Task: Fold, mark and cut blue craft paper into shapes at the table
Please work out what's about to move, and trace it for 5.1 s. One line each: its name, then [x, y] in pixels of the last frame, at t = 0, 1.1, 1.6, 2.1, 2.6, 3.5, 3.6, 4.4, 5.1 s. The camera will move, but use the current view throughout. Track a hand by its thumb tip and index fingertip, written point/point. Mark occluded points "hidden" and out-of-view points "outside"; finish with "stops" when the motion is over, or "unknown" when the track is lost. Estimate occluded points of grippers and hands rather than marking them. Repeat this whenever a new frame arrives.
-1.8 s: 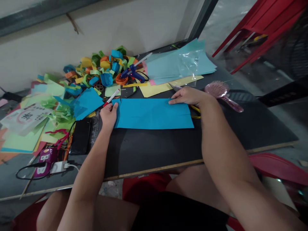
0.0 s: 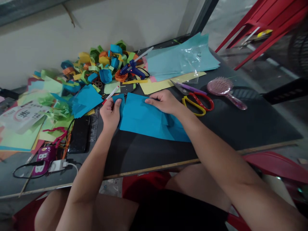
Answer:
large blue paper sheet: [154, 120] [154, 118] [153, 117] [154, 115] [154, 112] [157, 113] [157, 113] [157, 113] [158, 117]
small blue paper strip: [120, 104] [124, 110] [118, 106] [118, 103] [117, 101] [107, 97] [108, 100] [110, 91] [114, 93]
left hand: [120, 97]/[116, 109] [127, 102]/[123, 111] [118, 101]/[114, 111] unknown
right hand: [143, 101]/[156, 108] [144, 102]/[160, 105] [149, 95]/[166, 101] [149, 95]/[167, 101] [151, 95]/[168, 101] [151, 95]/[168, 101] [151, 95]/[168, 101] [153, 94]/[167, 102] [188, 103]/[196, 101]

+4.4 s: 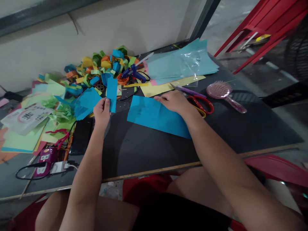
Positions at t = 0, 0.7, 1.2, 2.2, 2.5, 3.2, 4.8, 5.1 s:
small blue paper strip: [112, 94] [116, 97] [112, 96] [101, 94] [102, 94] [101, 95] [97, 95] [89, 101]
red and yellow scissors: [195, 101] [192, 101] [204, 92] [133, 140] [133, 139] [131, 138] [133, 130] [169, 105]
left hand: [108, 98]/[111, 104] [118, 98]/[115, 103] [113, 102]/[115, 110] [112, 101]/[111, 112] [115, 101]/[113, 113] [115, 101]/[113, 113] [106, 98]/[107, 108] [96, 104]/[89, 102]
right hand: [153, 97]/[168, 105] [189, 106]/[196, 104] [186, 97]/[191, 100] [131, 136]/[138, 141] [133, 134]/[139, 140] [131, 135]/[140, 139] [131, 127]/[144, 134] [166, 105]/[175, 109]

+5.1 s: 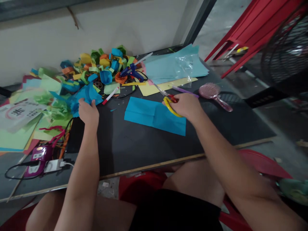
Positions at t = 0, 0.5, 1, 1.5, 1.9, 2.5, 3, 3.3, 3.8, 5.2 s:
large blue paper sheet: [155, 116] [157, 114] [149, 119] [143, 107] [139, 107] [143, 105] [137, 98] [126, 90] [139, 91] [134, 90]
red and yellow scissors: [168, 101] [191, 88] stops
left hand: [95, 101]/[87, 98] [117, 101]/[117, 96] [141, 123]/[139, 99] [134, 109]/[135, 104] [131, 107]/[134, 103] [134, 110]/[137, 108] [125, 105]/[128, 100] [142, 116]/[143, 105] [133, 110]/[137, 104] [128, 108]/[131, 105]
right hand: [164, 103]/[172, 107] [153, 112]/[152, 98] [141, 108]/[143, 89] [139, 102]/[141, 88] [137, 100]/[135, 105] [139, 104]/[135, 107] [159, 86]/[155, 87] [141, 95]/[137, 103] [141, 102]/[132, 102] [149, 90]/[149, 97]

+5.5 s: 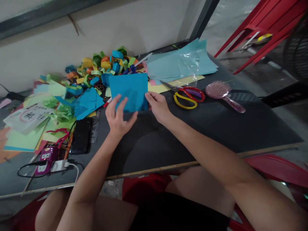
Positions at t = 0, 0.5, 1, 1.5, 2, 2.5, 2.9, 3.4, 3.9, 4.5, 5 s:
large blue paper sheet: [129, 92] [128, 91] [125, 105] [129, 96] [116, 94] [138, 126] [131, 117] [135, 116] [134, 119] [142, 128] [141, 126]
left hand: [137, 114]/[127, 100] [122, 101]/[125, 101] [114, 100]/[120, 108] [117, 101]/[118, 104] [104, 98]/[116, 98] [138, 108]/[133, 101] [134, 105]/[129, 105] [133, 102]/[132, 99] [131, 102]/[132, 100] [129, 106]/[129, 102] [127, 108]/[127, 108]
right hand: [144, 92]/[142, 99] [139, 101]/[143, 82] [131, 116]/[129, 100] [137, 101]/[136, 101] [132, 111]/[128, 107] [131, 111]/[134, 112] [134, 103]/[131, 105] [136, 99]/[134, 102] [138, 99]/[136, 102] [142, 101]/[145, 105] [143, 107]/[149, 111]

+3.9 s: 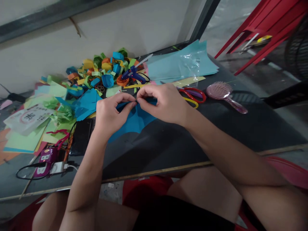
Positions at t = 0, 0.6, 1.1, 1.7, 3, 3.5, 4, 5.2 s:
large blue paper sheet: [136, 120] [143, 129] [143, 128] [142, 127] [138, 105] [135, 105] [136, 102] [135, 110]
left hand: [132, 103]/[133, 101] [131, 107]/[130, 102] [128, 109]/[128, 109] [122, 114]/[120, 119] [105, 101]/[109, 101] [112, 104]/[106, 116] [110, 101]/[103, 114] [117, 104]/[120, 104]
right hand: [139, 100]/[137, 103] [143, 101]/[146, 106] [144, 108]/[150, 112] [146, 109]/[150, 111] [158, 88]/[153, 95] [162, 85]/[170, 96] [163, 81]/[172, 92] [147, 96]/[149, 103]

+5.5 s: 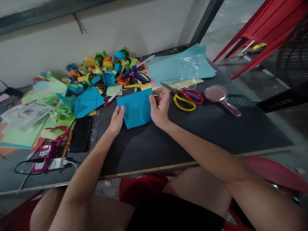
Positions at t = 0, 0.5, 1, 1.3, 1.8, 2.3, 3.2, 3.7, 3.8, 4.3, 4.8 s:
large blue paper sheet: [136, 108] [133, 109] [131, 103] [127, 100] [126, 99] [127, 103] [128, 105] [133, 111] [133, 112] [150, 137] [144, 134]
left hand: [124, 106]/[126, 103] [121, 105]/[122, 101] [123, 108]/[122, 103] [119, 106]/[118, 102] [121, 108]/[114, 97] [127, 113]/[112, 93] [107, 100]/[106, 99] [117, 104]/[115, 101] [118, 105]/[117, 102] [116, 102]/[134, 111] [136, 118]/[135, 119]
right hand: [151, 96]/[153, 89] [139, 105]/[137, 105] [136, 108]/[136, 108] [137, 106]/[136, 109] [138, 105]/[135, 104] [138, 107]/[135, 104] [147, 108]/[147, 107] [143, 104]/[142, 101] [142, 106]/[141, 107] [139, 115]/[138, 116] [139, 119]/[138, 120]

